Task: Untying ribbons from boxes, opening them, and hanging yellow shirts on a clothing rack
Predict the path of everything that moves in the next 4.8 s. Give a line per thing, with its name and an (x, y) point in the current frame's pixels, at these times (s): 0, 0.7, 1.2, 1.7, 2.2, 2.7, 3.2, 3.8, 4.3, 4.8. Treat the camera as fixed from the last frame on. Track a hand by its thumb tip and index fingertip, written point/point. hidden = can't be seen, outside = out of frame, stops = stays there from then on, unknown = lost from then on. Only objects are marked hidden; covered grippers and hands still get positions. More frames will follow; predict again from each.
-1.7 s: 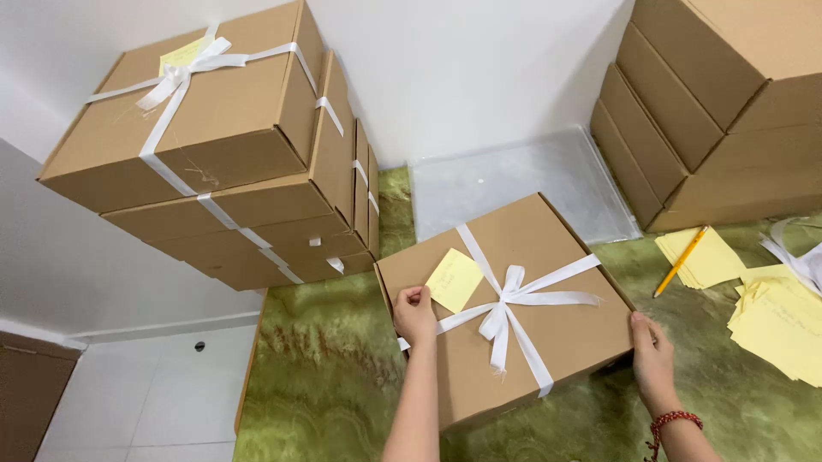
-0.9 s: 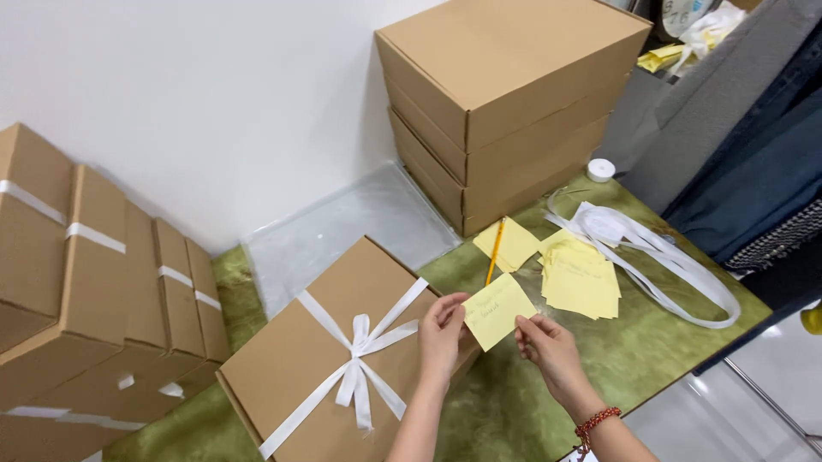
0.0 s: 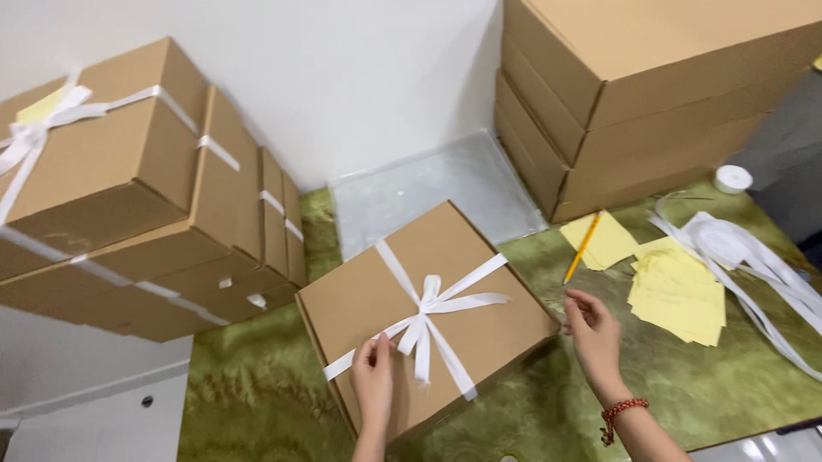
brown cardboard box: (426, 314) (426, 314) (426, 314) (426, 314) (426, 314) (426, 314) (426, 314) (421, 334) (417, 322) (413, 328)
white ribbon: (424, 312) (424, 314) (426, 314) (421, 313) (417, 316) (450, 300) (461, 289) (423, 308) (423, 308) (415, 295)
left hand: (384, 338)/(396, 353) (417, 365)/(415, 372) (402, 364)/(401, 371) (257, 376)/(261, 383) (371, 320)/(371, 310) (389, 307)/(395, 300) (446, 254)/(452, 250) (376, 276)/(373, 259) (377, 349)/(379, 333) (437, 346)/(428, 315)
right hand: (567, 302)/(564, 293) (449, 311)/(454, 301) (464, 302)/(467, 304) (573, 263)/(575, 269) (431, 341)/(435, 331) (550, 262)/(550, 275) (599, 325)/(622, 293) (530, 341)/(564, 329) (521, 322)/(519, 336) (515, 309)/(516, 310)

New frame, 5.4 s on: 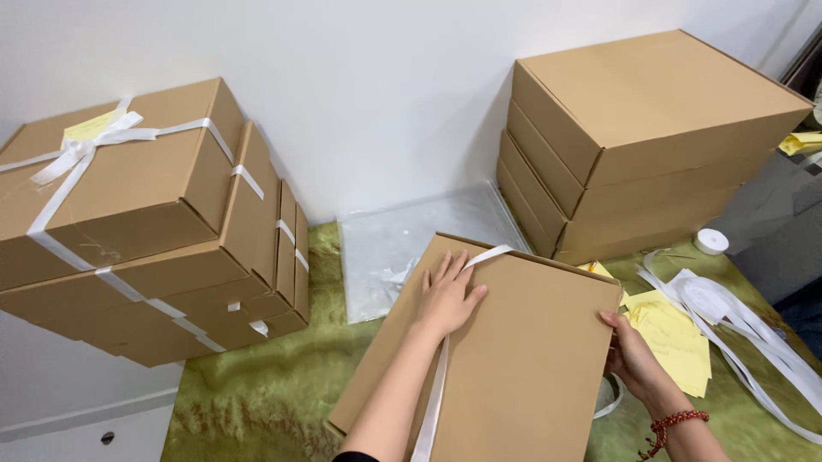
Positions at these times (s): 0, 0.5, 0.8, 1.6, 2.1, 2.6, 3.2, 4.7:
brown cardboard box: (495, 359) (516, 370) (504, 363) (487, 281) (448, 267) (441, 271) (433, 281) (434, 282)
white ribbon: (443, 353) (405, 353) (363, 379) outside (299, 443) (416, 399) (452, 450) (426, 460)
left hand: (483, 287)/(472, 266) (384, 266)/(371, 267) (318, 341)/(329, 352) (60, 434)/outside (346, 378)/(332, 360) (471, 460)/outside outside (405, 401)/(406, 382)
right hand: (602, 315)/(595, 327) (618, 322)/(597, 325) (621, 320)/(603, 322) (569, 299)/(566, 307) (523, 284)/(521, 308) (523, 294)/(511, 318) (494, 321)/(506, 341) (456, 394)/(469, 380)

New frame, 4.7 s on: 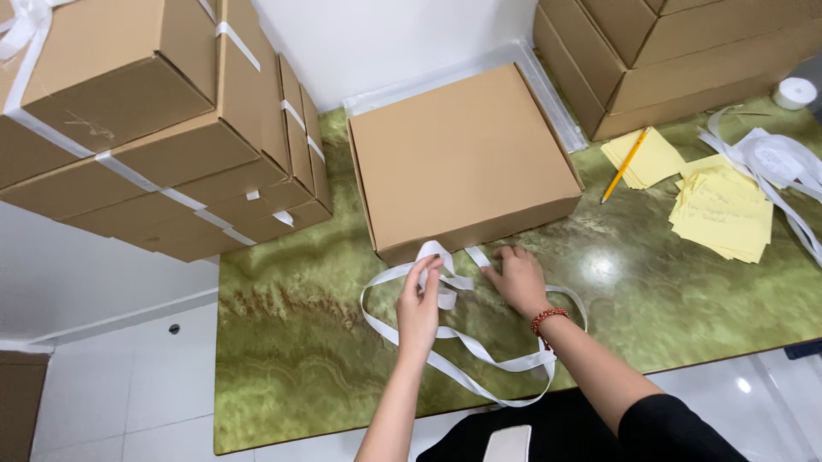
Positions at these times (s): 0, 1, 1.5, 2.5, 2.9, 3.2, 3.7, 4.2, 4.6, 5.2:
white ribbon: (456, 327) (500, 321) (485, 325) outside outside outside outside outside outside outside
left hand: (435, 273)/(434, 256) (484, 283)/(481, 276) (460, 291)/(458, 287) outside outside outside outside outside outside outside
right hand: (483, 270)/(496, 257) (533, 296)/(540, 294) (518, 342)/(528, 338) outside outside outside outside outside outside outside

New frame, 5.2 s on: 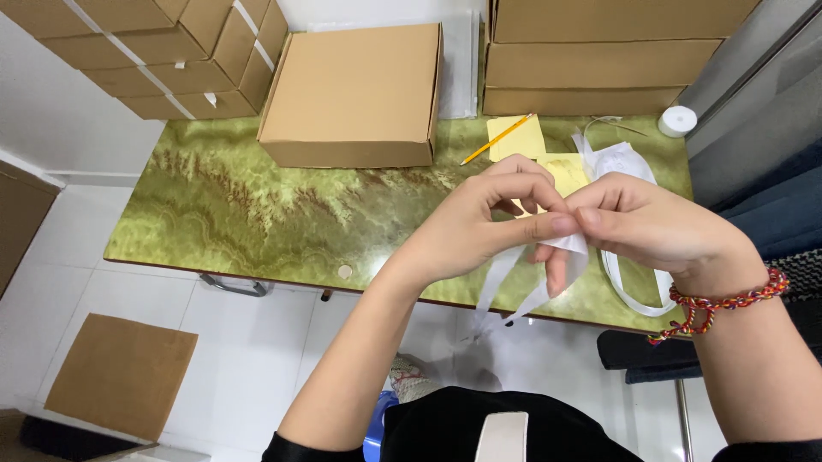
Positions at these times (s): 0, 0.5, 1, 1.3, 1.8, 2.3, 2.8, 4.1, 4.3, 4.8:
white ribbon: (555, 250) (521, 233) (490, 280) (423, 257) (444, 273) (481, 232) (454, 237) (657, 254) (684, 212) (710, 208)
left hand: (567, 224)/(561, 226) (473, 218)/(546, 210) (522, 256)/(540, 275) (387, 164)/(421, 147) (361, 205)/(384, 188) (498, 313)/(520, 312) (473, 247)/(453, 279) (604, 227)/(599, 189) (671, 197)/(658, 169) outside/(795, 203)
right hand: (578, 216)/(536, 262) (537, 204)/(489, 195) (468, 233)/(449, 214) (466, 290)/(439, 326) (503, 299)/(492, 320) (480, 117)/(466, 117) (462, 248)/(454, 255) (636, 273)/(647, 289) (645, 237)/(655, 247) outside/(711, 123)

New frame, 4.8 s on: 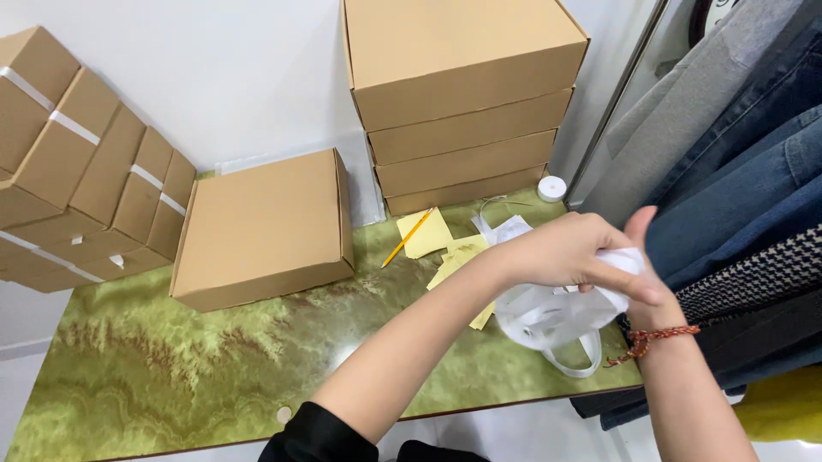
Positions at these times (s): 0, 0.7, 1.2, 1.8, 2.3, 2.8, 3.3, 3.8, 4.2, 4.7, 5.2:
brown cardboard box: (263, 228) (263, 228) (263, 228) (263, 228) (261, 225) (223, 234) (208, 206) (225, 169) (229, 170) (228, 196) (191, 202)
white ribbon: (565, 305) (570, 291) (544, 279) (476, 245) stops
clear zip bag with rolled yellow shirt: hidden hidden hidden hidden hidden hidden (235, 213) (244, 210) (261, 214) (272, 243) (261, 247)
left hand: (652, 301)/(623, 291) (498, 224)/(501, 247) (364, 285)/(375, 287) (250, 329)/(266, 325) (197, 327)/(214, 323) (233, 328)/(250, 323) (216, 278)/(237, 292) (210, 297)/(196, 315) (193, 291)/(191, 295) (213, 322)/(205, 326) (233, 313)/(210, 279)
right hand: (661, 219)/(559, 207) (543, 286)/(550, 294) (526, 291)/(542, 261) (352, 279)/(352, 293) (321, 268)/(335, 288) (320, 271)/(321, 271) (245, 126)/(250, 122) (251, 122)/(266, 115) (353, 239)/(365, 237) (377, 265)/(384, 255) (335, 274)/(344, 238)

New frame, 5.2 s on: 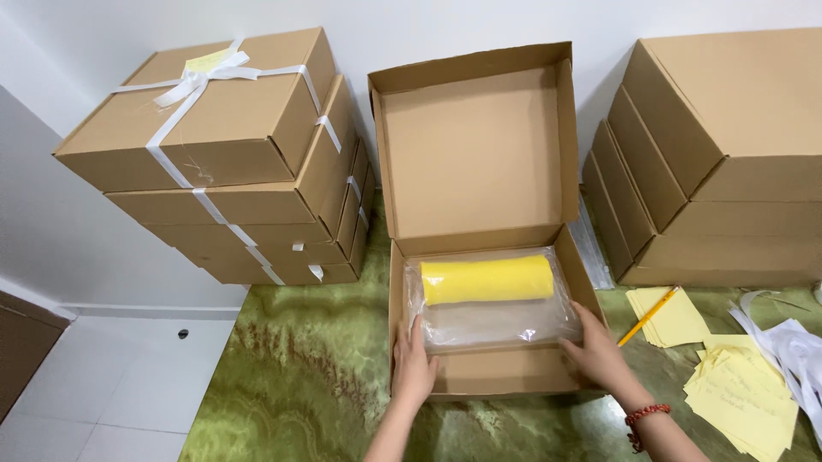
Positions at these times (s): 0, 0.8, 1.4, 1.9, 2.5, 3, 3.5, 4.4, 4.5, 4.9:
clear zip bag with rolled yellow shirt: (488, 295) (490, 282) (501, 341) (521, 358) (494, 334) (519, 356) (557, 371) (554, 385) (563, 388) (584, 394)
left hand: (437, 358)/(416, 315) (414, 279)/(384, 261) (412, 293)/(400, 259) (346, 305)/(355, 272) (647, 367)/(662, 324) (796, 414)/(766, 403) (610, 365)/(596, 359) (422, 395)/(434, 374) (452, 390)/(452, 390) (512, 413)/(494, 391)
right hand: (560, 342)/(571, 301) (580, 282)/(589, 252) (654, 275)/(617, 267) (761, 309)/(691, 317) (748, 380)/(715, 357) (762, 395)/(744, 388) (779, 351)/(763, 360) (758, 308)/(746, 306) (761, 314)/(748, 309) (749, 321)/(737, 315)

